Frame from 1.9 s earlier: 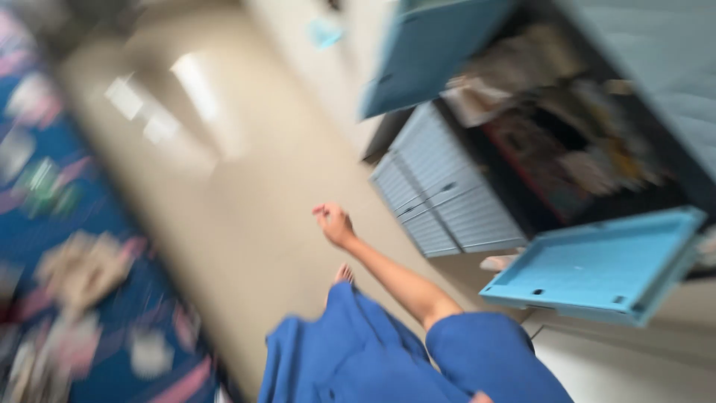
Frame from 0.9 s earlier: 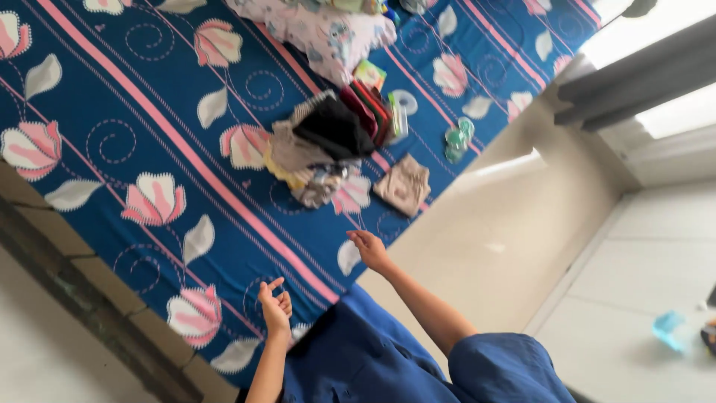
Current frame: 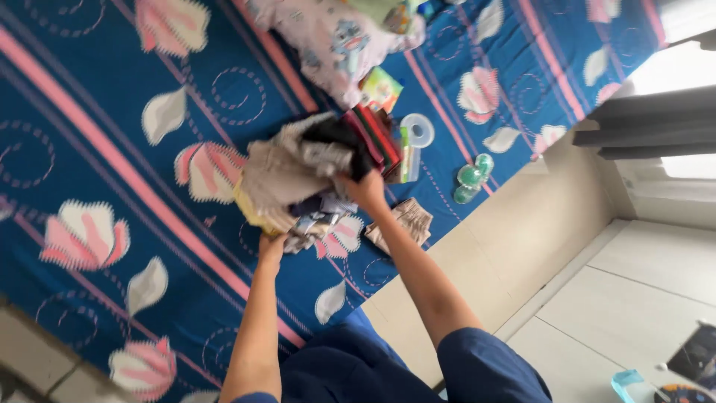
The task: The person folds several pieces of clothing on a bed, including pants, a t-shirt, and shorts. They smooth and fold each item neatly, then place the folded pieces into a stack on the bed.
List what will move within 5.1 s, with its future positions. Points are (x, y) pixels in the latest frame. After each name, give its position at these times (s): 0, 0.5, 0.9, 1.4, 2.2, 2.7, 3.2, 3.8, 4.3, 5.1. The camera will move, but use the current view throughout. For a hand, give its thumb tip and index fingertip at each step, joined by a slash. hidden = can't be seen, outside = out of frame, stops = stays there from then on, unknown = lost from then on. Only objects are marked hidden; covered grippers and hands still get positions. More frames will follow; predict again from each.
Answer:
light grey pants: (302, 235) (282, 256) (248, 332) (211, 360) (215, 352) (214, 349) (203, 356) (209, 351) (197, 357) (190, 371)
left hand: (294, 229)/(283, 221) (286, 232)/(276, 225) (269, 295)/(263, 276) (213, 335)/(198, 326) (165, 351)/(162, 342) (165, 328)/(150, 329) (170, 334)/(147, 339) (156, 336)/(141, 333) (145, 317)/(121, 312) (244, 323)/(238, 302)
right hand: (334, 173)/(357, 165) (336, 226)/(359, 208) (295, 276)/(311, 256) (291, 280)/(328, 269) (354, 269)/(373, 256) (365, 263)/(377, 257) (356, 269)/(361, 270) (363, 273)/(366, 276) (363, 263)/(366, 261) (267, 310)/(266, 284)

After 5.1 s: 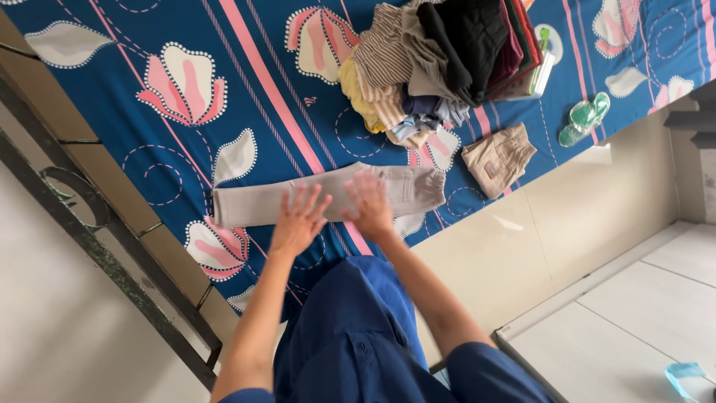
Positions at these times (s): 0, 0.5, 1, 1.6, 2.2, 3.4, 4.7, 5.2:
light grey pants: (329, 196) (329, 192) (327, 194) (327, 189) (347, 188) (362, 193) (366, 189) (353, 183)
left hand: (321, 215)/(320, 189) (232, 205)/(205, 193) (229, 199)/(214, 201) (258, 202)/(247, 180) (277, 216)/(267, 215) (302, 194)/(291, 192) (346, 188)/(331, 184) (331, 175)/(319, 168)
right hand: (342, 209)/(348, 178) (307, 236)/(295, 202) (266, 242)/(245, 208) (312, 209)/(312, 179) (275, 220)/(287, 191) (356, 201)/(367, 182) (399, 192)/(406, 191) (401, 193)/(411, 191)

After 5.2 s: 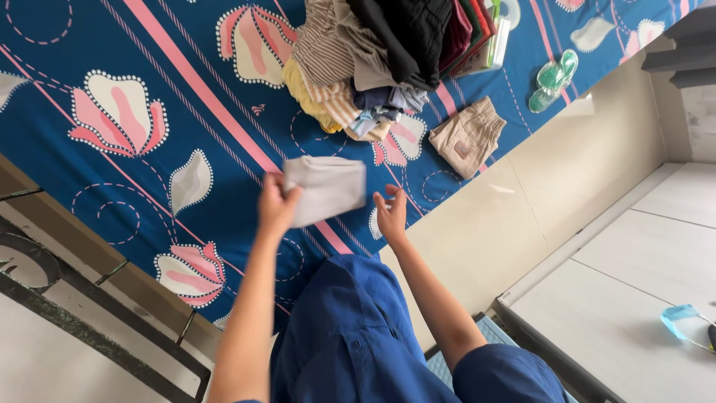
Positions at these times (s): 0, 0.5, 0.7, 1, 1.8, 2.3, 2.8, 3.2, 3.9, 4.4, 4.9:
light grey pants: (324, 188) (236, 164) (242, 168) stops
light blue and white printed t-shirt: (369, 121) (369, 121) (369, 121) (368, 101) (343, 27) (337, 61) (341, 95) (345, 172) (347, 179) stops
dark cloud-print garment: hidden hidden hidden hidden outside outside outside outside (333, 4) (360, 105) (333, 97)
pile of black, grey and striped clothes: (375, 43) (375, 43) (375, 43) (376, 19) outside outside stops
left hand: (297, 187)/(284, 181) (261, 212)/(247, 190) (290, 224)/(258, 199) (300, 222)/(265, 202) (301, 223)/(264, 199) (261, 167)/(221, 154) (264, 166)/(224, 159) stops
right hand: (375, 191)/(386, 187) (363, 194)/(364, 190) (387, 147)/(382, 144) (382, 99)/(382, 92) (419, 131)/(438, 117) (375, 70)/(388, 71) (362, 106)/(371, 100) (364, 184)/(383, 163) (352, 24)/outside (371, 91)/(374, 66) (348, 163)/(336, 134)

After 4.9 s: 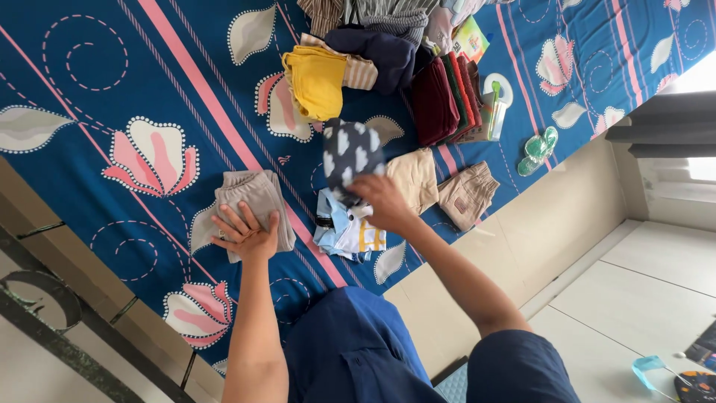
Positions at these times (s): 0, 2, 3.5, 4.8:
light grey pants: (254, 209) (254, 209) (254, 209) (272, 202)
light blue and white printed t-shirt: (349, 229) (349, 229) (338, 249) (287, 283)
dark cloud-print garment: (352, 159) (345, 178) stops
beige striped shorts: (357, 72) (404, 225) (428, 234) (428, 234)
left hand: (278, 211)/(237, 198) outside (309, 245)/(309, 237) (270, 275)/(261, 268)
right hand: (358, 215)/(349, 188) (417, 243)/(424, 232) (348, 250)/(349, 247) (283, 205)/(287, 184)

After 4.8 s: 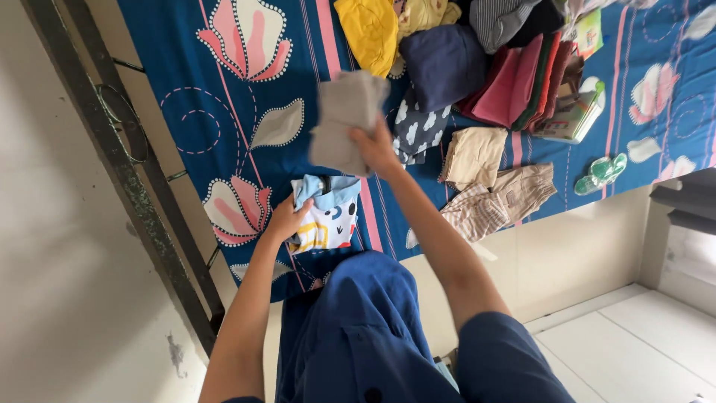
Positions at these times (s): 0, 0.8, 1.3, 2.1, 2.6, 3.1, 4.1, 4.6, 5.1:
light grey pants: (348, 123) (306, 162) (311, 169) (309, 134) (309, 134) (309, 134) (309, 134) (315, 144) (282, 106)
light blue and white printed t-shirt: (324, 214) (265, 152) (243, 190) (331, 169) (340, 171) (327, 178) (301, 231) (300, 220) (300, 220)
dark cloud-print garment: (421, 127) (421, 127) (421, 127) (421, 127) (421, 127) (421, 127) (421, 127) (412, 136) (396, 127)
left hand: (315, 198)/(303, 192) (280, 176)/(267, 157) (240, 195)/(238, 175) (293, 183)/(283, 162) (303, 175)/(282, 147) (300, 205)/(294, 199) (251, 264)/(250, 266) (317, 150)/(288, 140) (255, 90)/(228, 72)
right hand: (353, 133)/(362, 114) (320, 172)/(324, 153) (327, 179)/(334, 162) (423, 154)/(421, 159) (374, 176)/(387, 176) (344, 189)/(347, 177) (386, 173)/(405, 142) (419, 160)/(414, 147) (396, 166)/(395, 144)

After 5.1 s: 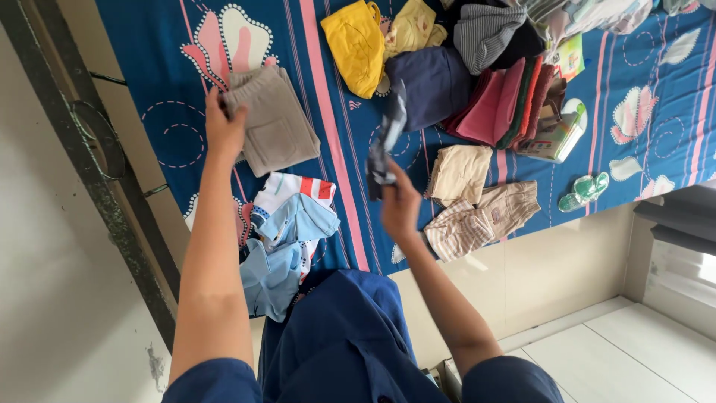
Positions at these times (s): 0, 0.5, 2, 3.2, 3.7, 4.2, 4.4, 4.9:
light grey pants: (272, 120) (276, 88) (276, 88) (276, 88) hidden hidden hidden hidden
light blue and white printed t-shirt: (285, 237) (285, 237) (339, 208) (372, 290) (372, 290) (372, 290) (372, 290) hidden
dark cloud-print garment: (386, 146) (267, 116) (257, 133) (257, 133) hidden hidden hidden hidden
left hand: (245, 104)/(217, 85) (253, 125)/(224, 103) (284, 228)/(268, 222) unknown
right hand: (385, 184)/(384, 163) (281, 177)/(265, 154) (387, 224)/(395, 211) (432, 290)/(439, 286) outside outside outside outside

